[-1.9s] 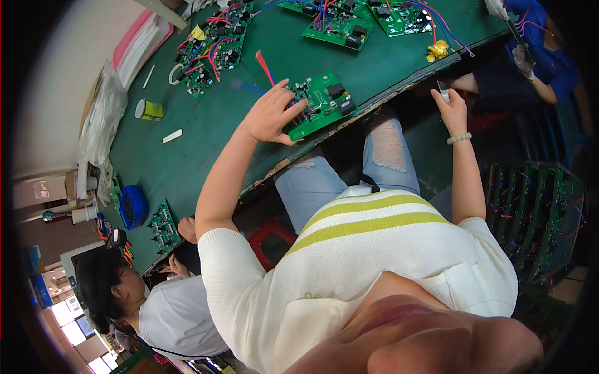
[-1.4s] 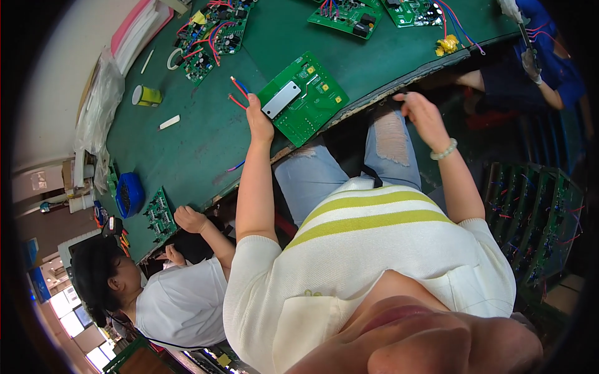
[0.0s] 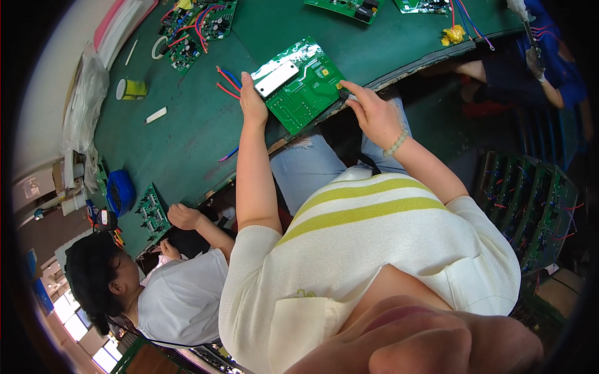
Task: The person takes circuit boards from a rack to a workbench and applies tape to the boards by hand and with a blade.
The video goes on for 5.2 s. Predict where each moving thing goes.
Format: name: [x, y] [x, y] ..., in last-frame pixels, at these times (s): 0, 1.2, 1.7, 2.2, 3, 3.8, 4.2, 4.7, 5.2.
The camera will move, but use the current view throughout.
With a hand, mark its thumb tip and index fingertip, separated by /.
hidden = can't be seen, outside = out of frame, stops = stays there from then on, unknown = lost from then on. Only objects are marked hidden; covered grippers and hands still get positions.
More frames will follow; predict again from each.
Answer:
green circuit board with red and blue wires: [298, 84] [304, 94] [310, 94] [308, 94] [305, 95] [301, 93] [297, 90] [337, 24] [307, 52]
small metal blade: [346, 95] [341, 97] [335, 87] [330, 77] [329, 77] [453, 40] [434, 66] [369, 102] [405, 96]
left hand: [241, 74]/[269, 71] [250, 78]/[276, 84] [253, 77]/[275, 85] [255, 78]/[274, 88] [257, 78]/[273, 90] [250, 78]/[271, 82] [246, 75]/[270, 75] [304, 94]/[323, 52] [374, 93]/[351, 64]
right hand: [352, 103]/[347, 85] [348, 106]/[338, 88] [354, 94]/[346, 79] [340, 83]/[330, 68] [335, 82]/[327, 67] [450, 46]/[451, 35] [429, 64]/[438, 52] [351, 107]/[347, 80] [397, 106]/[384, 83]

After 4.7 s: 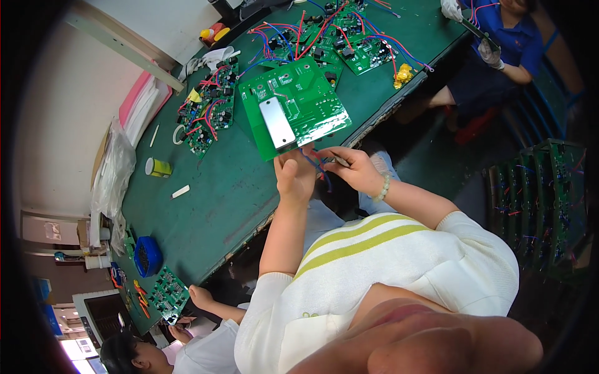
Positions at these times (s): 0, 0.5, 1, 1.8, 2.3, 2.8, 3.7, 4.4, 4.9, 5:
green circuit board with red and blue wires: [295, 108] [280, 134] [355, 107] [397, 16] [390, 23] [397, 21] stops
small metal blade: [341, 161] [363, 146] [426, 108] hidden hidden hidden hidden hidden [481, 370] outside
green circuit board with red and blue wires: hidden hidden hidden hidden hidden hidden [474, 356] [464, 363] [476, 359] [474, 361]
left hand: [278, 163]/[288, 132] [334, 152]/[310, 135] [357, 176]/[359, 159] [313, 158]/[309, 151] [314, 158]/[310, 152] unknown
right hand: [327, 169]/[319, 148] [358, 156]/[345, 141] [411, 102]/[405, 102] outside outside/[395, 2] [413, 16]/[418, 20] [488, 243]/[481, 247] outside [474, 367]/[480, 365] [481, 373]/[484, 373]

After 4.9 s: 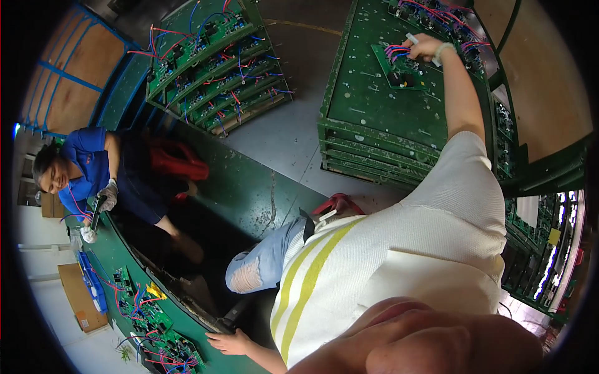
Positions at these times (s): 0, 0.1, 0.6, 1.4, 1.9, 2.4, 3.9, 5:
small metal blade: [412, 38] [423, 21] hidden hidden hidden hidden [228, 365] [236, 336]
green circuit board with red and blue wires: [398, 65] [401, 68] [401, 68] [401, 68] [401, 68] [401, 68] outside outside
green circuit board with red and blue wires: hidden hidden [402, 9] [402, 9] [402, 9] hidden [233, 372] [243, 357]
left hand: [237, 335]/[205, 335] [236, 335]/[204, 335] [236, 340]/[203, 339] [240, 341]/[208, 341] [239, 335]/[207, 335] [236, 330]/[208, 331] outside [264, 351]/[253, 363]
right hand: [412, 52]/[407, 45] [416, 35]/[415, 28] [410, 28]/[421, 15] [411, 29]/[414, 10] [401, 25]/[402, 13] [388, 26]/[390, 16] [273, 362]/outside [238, 335]/[233, 335]

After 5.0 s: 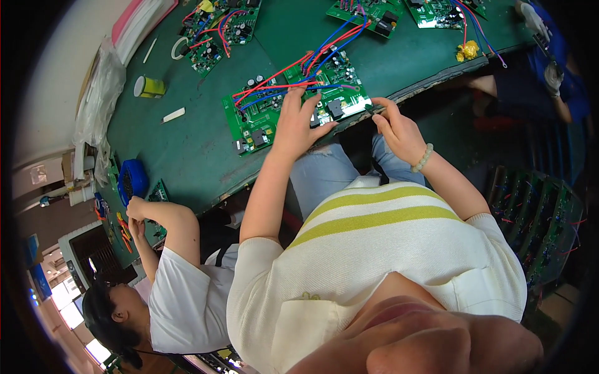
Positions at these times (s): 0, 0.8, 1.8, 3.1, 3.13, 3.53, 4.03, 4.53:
small metal blade: [375, 109] [379, 111] [409, 87] hidden hidden hidden hidden [368, 116]
green circuit board with red and blue wires: [253, 120] [245, 108] [259, 111] stops
green circuit board with red and blue wires: [335, 89] [332, 93] [334, 86] [336, 83] [336, 83] [336, 88] [346, 86] [348, 87]
left hand: [332, 124]/[319, 97] [296, 72]/[282, 57] [330, 116]/[335, 105] [337, 115]/[339, 102] [337, 115]/[340, 102] [338, 113]/[340, 100] [352, 114]/[324, 74] [358, 127]/[331, 77]
right hand: [378, 118]/[376, 102] [380, 117]/[382, 97] [405, 87]/[398, 77] [369, 110]/[364, 98] [373, 106]/[367, 94] [433, 77]/[431, 67] [413, 96]/[416, 77] [373, 122]/[370, 104]

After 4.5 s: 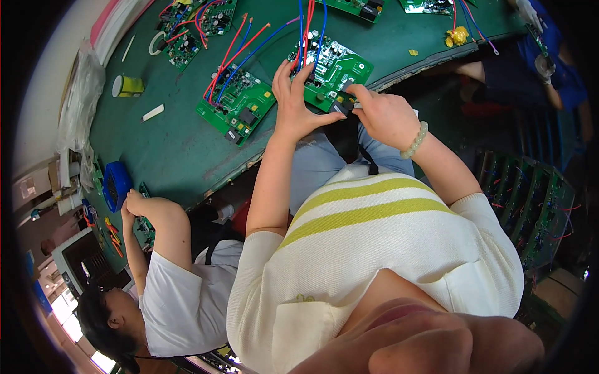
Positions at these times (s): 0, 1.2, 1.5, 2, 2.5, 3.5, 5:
small metal blade: [354, 105] [409, 125] [406, 125] [413, 92] [418, 64] hidden [377, 94]
green circuit board with red and blue wires: [332, 75] [333, 72] [331, 73] [329, 75] [338, 75] [317, 70] [322, 93]
left hand: [343, 116]/[314, 66] [343, 117]/[314, 65] [342, 116]/[312, 65] [340, 113]/[307, 65] [340, 128]/[316, 81] [283, 65]/[292, 65] [274, 79]/[292, 65]
right hand: [360, 110]/[356, 92] [361, 118]/[349, 100] [360, 119]/[344, 101] [409, 76]/[405, 56] [420, 72]/[418, 53] [384, 89]/[383, 72] [378, 102]/[371, 87]

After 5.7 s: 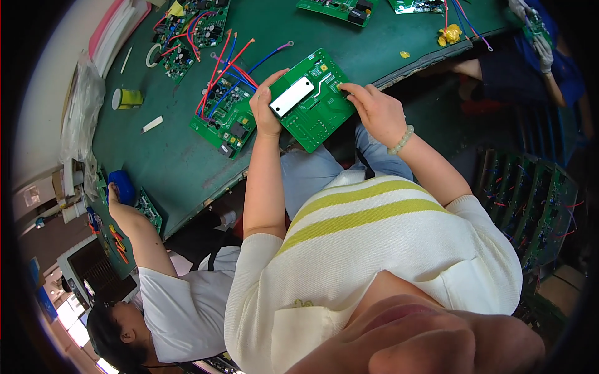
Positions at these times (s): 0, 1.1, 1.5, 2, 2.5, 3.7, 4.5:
small metal blade: hidden hidden hidden hidden hidden [415, 63] [354, 122]
green circuit board with red and blue wires: [312, 100] [316, 102] [315, 101] [315, 101] [312, 101] [311, 94] [272, 41]
left hand: [266, 87]/[284, 73] [269, 87]/[288, 73] [273, 86]/[291, 73] [273, 86]/[292, 71] [271, 85]/[290, 71] [253, 77]/[275, 72] [248, 75]/[288, 50]
right hand: [357, 99]/[347, 89] [363, 84]/[356, 72] [343, 84]/[336, 71] [343, 80]/[334, 65] [336, 83]/[331, 69] [413, 71]/[421, 53] [346, 129]/[338, 114]

